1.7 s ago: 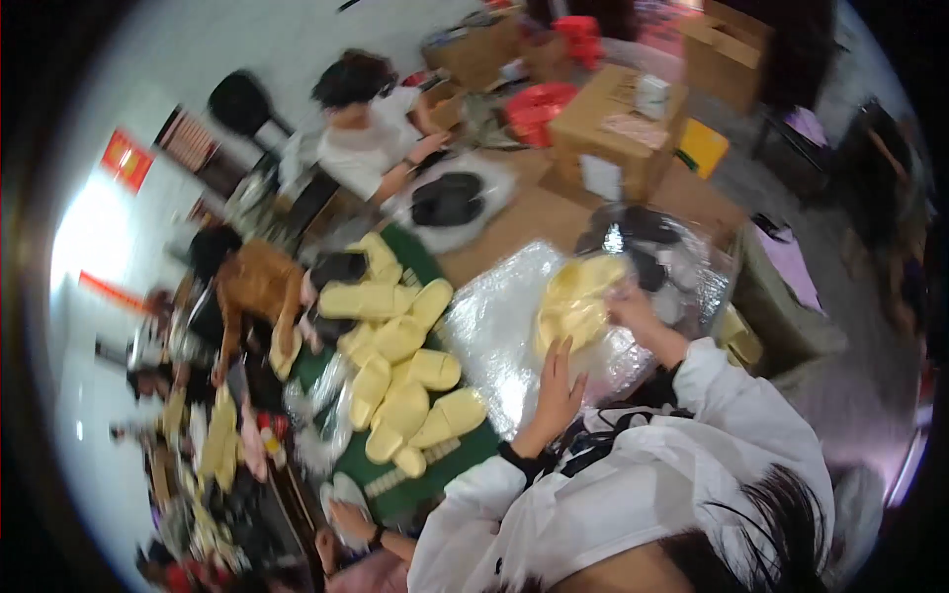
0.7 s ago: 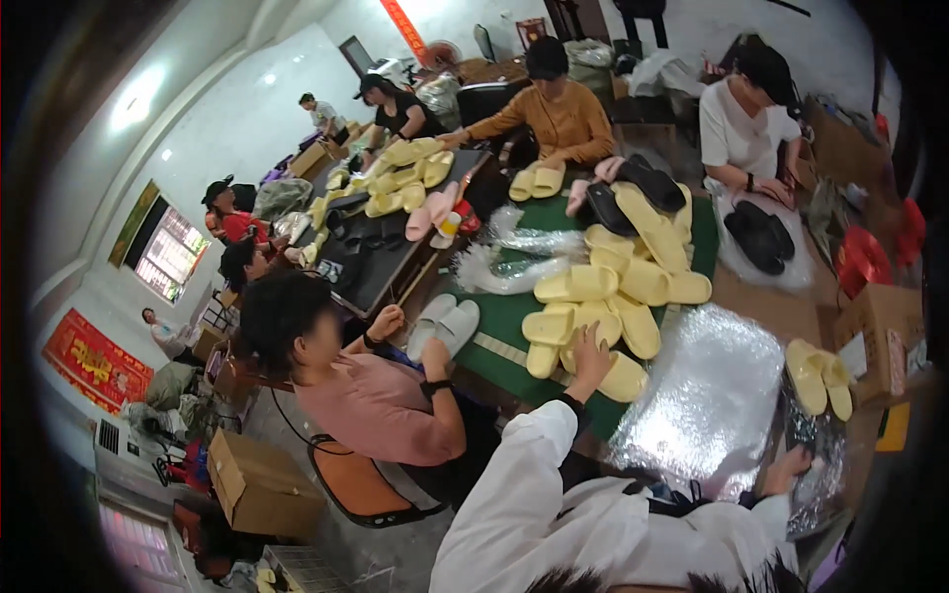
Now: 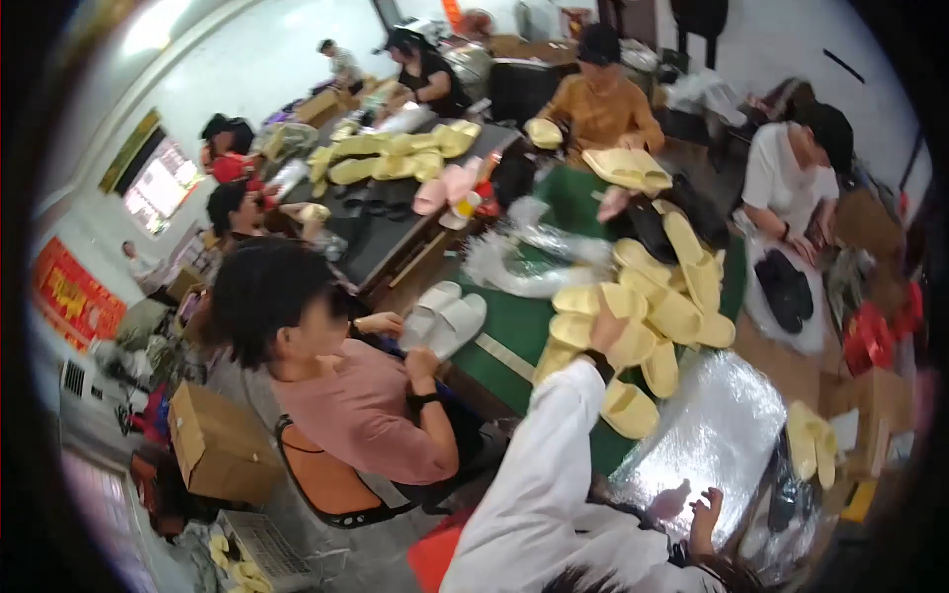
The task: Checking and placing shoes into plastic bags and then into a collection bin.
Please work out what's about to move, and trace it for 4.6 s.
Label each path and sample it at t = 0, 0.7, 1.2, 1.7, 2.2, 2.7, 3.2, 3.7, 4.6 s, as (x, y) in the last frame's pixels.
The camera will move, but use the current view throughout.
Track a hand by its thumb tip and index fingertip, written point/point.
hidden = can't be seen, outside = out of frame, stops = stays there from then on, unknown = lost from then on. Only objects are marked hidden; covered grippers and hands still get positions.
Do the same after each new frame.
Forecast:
pair of yellow slippers: (596, 314) (590, 309) (662, 343) (721, 441) (712, 448) (716, 437) stops
left hand: (630, 319)/(595, 289) (599, 300)/(580, 292) (656, 352)/(649, 346) (719, 457)/(719, 453) (631, 503)/(649, 499) (635, 499)/(651, 490) (633, 497)/(653, 483) (624, 494)/(647, 480) (634, 496)/(654, 483)
right hand: (697, 505)/(709, 489) (691, 508)/(700, 494) (689, 466)/(708, 448) (739, 471)/(757, 456) (705, 467)/(709, 459) (707, 444)/(712, 432) (716, 454)/(728, 436) (710, 451)/(717, 436) (713, 446)/(723, 439)

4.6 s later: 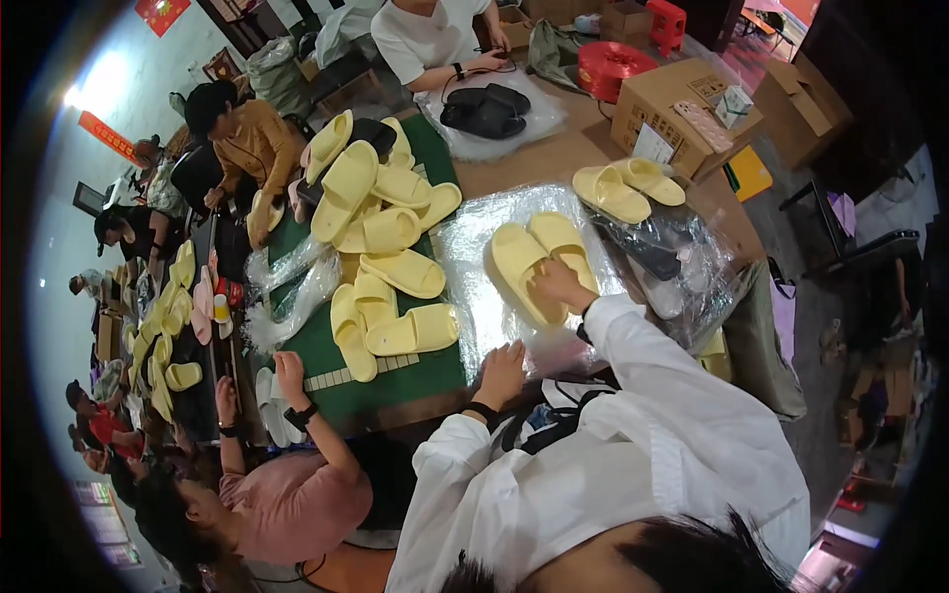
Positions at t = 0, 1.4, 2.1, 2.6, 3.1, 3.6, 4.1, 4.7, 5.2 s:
bagged pair of yellow slippers: (627, 188) (627, 188) (627, 188) (627, 188) (627, 188) (627, 188) (627, 188) (668, 209) (700, 200)
pair of yellow slippers: (541, 264) (581, 277) (542, 278) (497, 252) (593, 142) (602, 184) (597, 193) (623, 238) (654, 241)
clear plastic bag: (516, 285) (564, 256) (550, 276) (523, 251) (620, 149) (622, 206) (616, 217) (645, 259) (687, 257)
bagged dark and grey slippers: (664, 259) (664, 259) (664, 259) (664, 259) (664, 259) (664, 259) (664, 259) (685, 287) (733, 274)
left hand: (521, 374)/(524, 350) (559, 365)/(586, 327) (520, 307)/(523, 263) (467, 259)/(473, 218) (569, 204)/(569, 151) (561, 351)/(567, 339) (562, 348)/(567, 336) (560, 362)/(557, 344) (537, 368)/(545, 353)
right hand: (533, 281)/(540, 265) (577, 315)/(584, 293) (595, 299)/(619, 272) (553, 213)/(545, 210) (687, 142)/(684, 138) (678, 220)/(682, 218) (676, 238)/(674, 241) (704, 280)/(701, 279) (754, 245)/(751, 244)

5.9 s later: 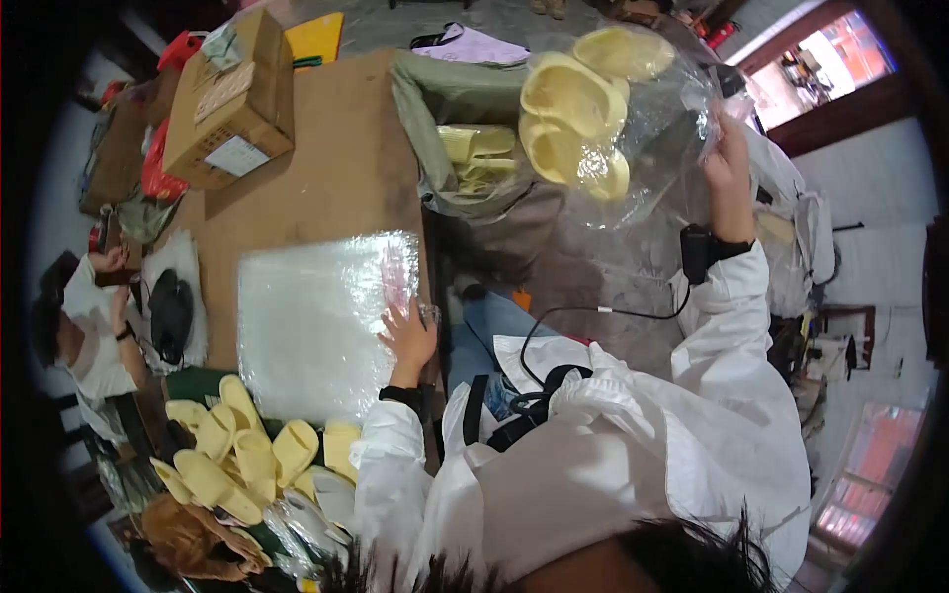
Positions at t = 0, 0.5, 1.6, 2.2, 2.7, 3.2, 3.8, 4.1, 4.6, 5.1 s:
bagged pair of yellow slippers: (620, 56) (654, 68) (549, 86) (477, 131) hidden hidden hidden hidden hidden hidden
pair of yellow slippers: (572, 125) (607, 125) (506, 121) (456, 151) hidden hidden hidden hidden hidden hidden
clear plastic bag: (623, 148) (647, 161) (534, 131) (484, 164) hidden hidden hidden hidden hidden hidden
bagged dark and grey slippers: (670, 133) (690, 160) (583, 152) (504, 173) (495, 155) hidden hidden hidden hidden hidden
pair of light grey slippers: (319, 511) (319, 511) (319, 511) (319, 511) (319, 511) (319, 511) (327, 522) (323, 509) (296, 499) (300, 352)
left hand: (431, 323)/(410, 300) (445, 260)/(426, 230) (488, 223)/(470, 195) (484, 238)/(469, 214) (478, 220)/(479, 201) (361, 366)/(339, 364) (321, 492)/(325, 523) (320, 488)/(322, 509) (312, 476)/(300, 480) (343, 336)/(322, 341)
right hand: (717, 106)/(707, 96) (734, 133)/(723, 122) (555, 128)/(560, 105) (467, 162)/(461, 150) (477, 214)/(467, 213) (473, 166)/(473, 160) (404, 382)/(388, 379) (406, 373)/(394, 367) (391, 402)/(359, 393) (335, 297)/(307, 259)

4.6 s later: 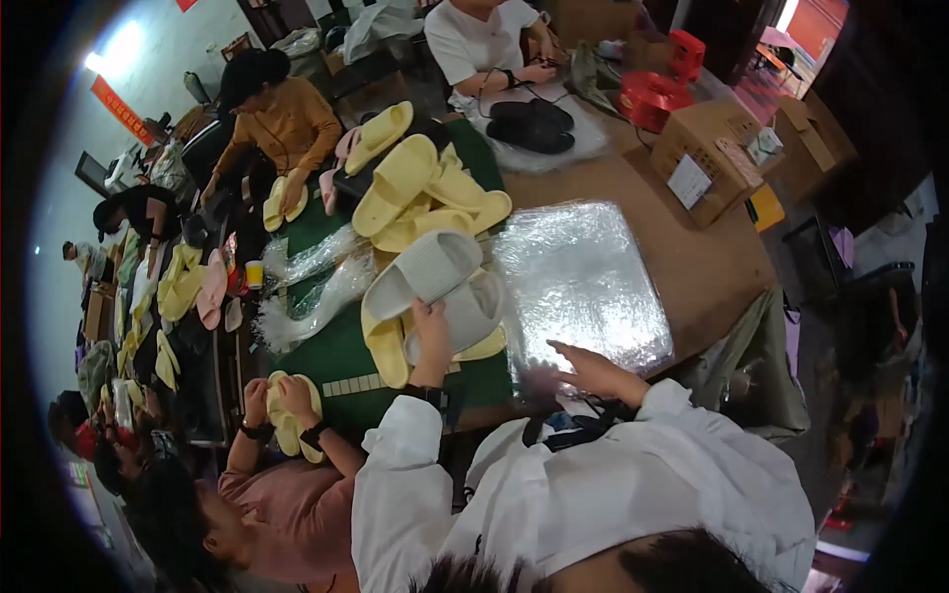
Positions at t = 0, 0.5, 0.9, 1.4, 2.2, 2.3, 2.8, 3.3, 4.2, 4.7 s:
pair of light grey slippers: (437, 289) (589, 291) (594, 308) (591, 313) (640, 353) (634, 355) (621, 367) (634, 351) (645, 285) (628, 288)
clear plastic bag: (578, 289) (578, 289) (578, 289) (578, 289) (571, 279) (567, 277) (585, 277) (577, 277) (643, 254) (640, 287)
left hand: (443, 300)/(429, 285) (602, 322)/(584, 300) (588, 380)/(588, 356) (578, 397)/(586, 378) (564, 368)/(577, 348) (557, 363)/(566, 345) (574, 322)/(576, 308) (584, 324)/(586, 313) (647, 354)/(665, 334) (678, 332)/(685, 316)
right hand: (557, 376)/(553, 345) (625, 306)/(646, 274) (618, 283)/(623, 264) (594, 335)/(586, 327) (660, 349)/(645, 342) (656, 353)/(640, 346) (651, 367)/(634, 362) (652, 358)/(650, 354) (646, 317)/(654, 306) (639, 294)/(638, 275)

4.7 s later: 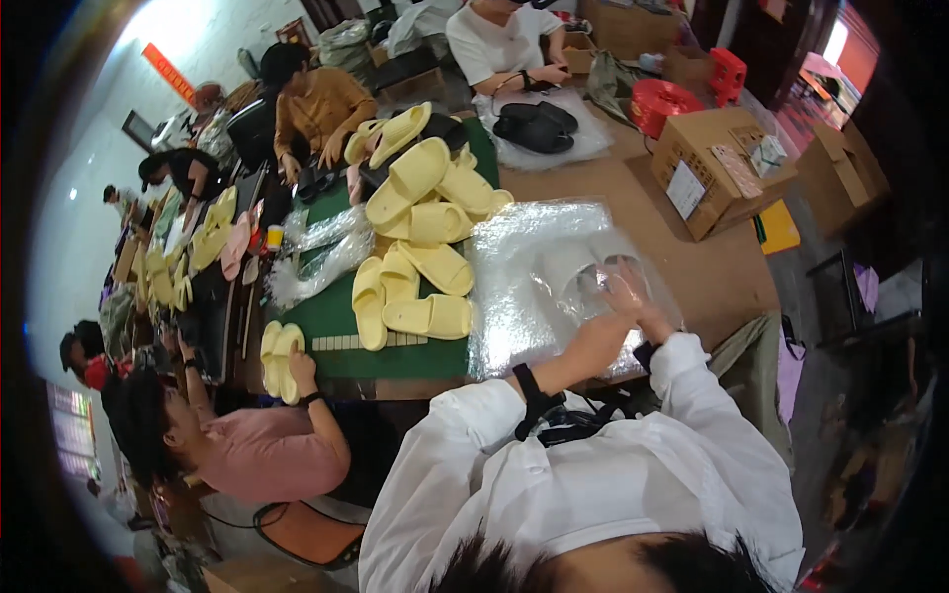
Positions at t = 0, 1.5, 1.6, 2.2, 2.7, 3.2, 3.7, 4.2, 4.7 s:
pair of light grey slippers: (605, 289) (682, 275) stops
clear plastic bag: (605, 285) (693, 287) stops
pair of yellow slippers: (282, 360) (387, 277) (388, 277) (387, 271) (472, 257) (573, 289) (572, 292) (613, 301) (597, 356)
left hand: (629, 333)/(641, 318) (393, 274)/(366, 266) (393, 269)/(368, 260) (392, 270)/(388, 266) (466, 264)/(480, 262) (572, 296)/(575, 291) (539, 386)/(547, 371) (537, 356)/(540, 331) (531, 321)/(541, 306)
right hand: (609, 294)/(612, 276) (682, 329)/(697, 315) (676, 332)/(691, 316) (568, 347)/(567, 333) (543, 375)/(541, 371) (585, 373)/(581, 368) (559, 309)/(561, 295) (624, 314)/(622, 311) (606, 369)/(605, 364)

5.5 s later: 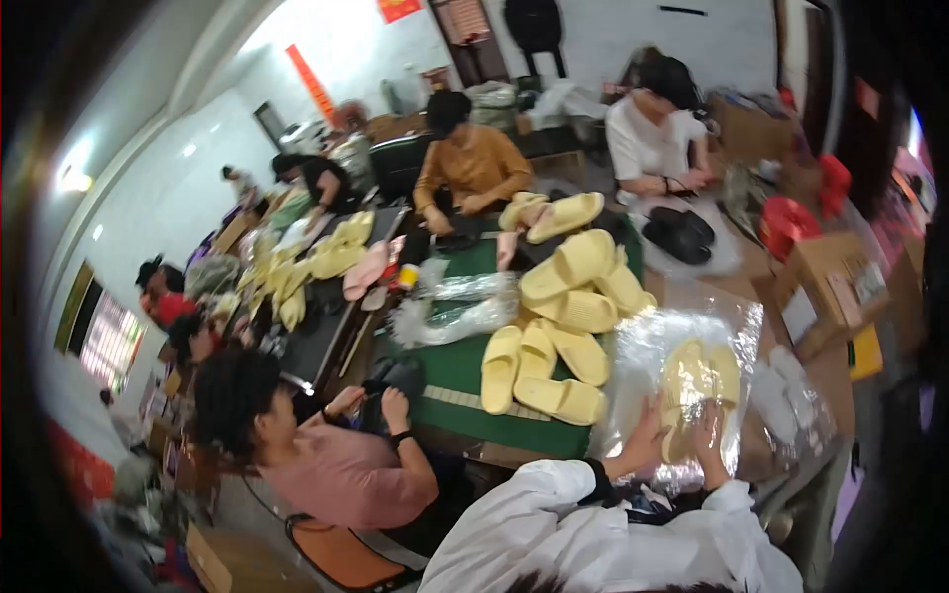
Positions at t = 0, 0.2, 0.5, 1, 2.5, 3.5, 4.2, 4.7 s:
pair of yellow slippers: (700, 393) (688, 388) (692, 369) (671, 384) (771, 342) (758, 343) stops
clear plastic bag: (694, 378) (678, 381) (672, 383) (677, 388) (781, 355) (770, 369) stops
pair of yellow slippers: (516, 365) (516, 365) (516, 365) (516, 365) hidden (518, 358) (512, 354) (476, 321)
left hand: (665, 435)/(671, 403) (651, 434)/(659, 397) (662, 445)/(674, 404) (670, 415)/(680, 393) (607, 390)/(609, 378) (512, 379)/(503, 372) (512, 342)/(517, 344) (477, 329)/(481, 327)
right hand: (694, 418)/(699, 401) (687, 400)/(695, 384) (684, 374)/(692, 358) (708, 420)/(718, 367) (801, 386)/(800, 384) (683, 457)/(683, 454) (694, 457)/(694, 454) (684, 446)/(682, 443)

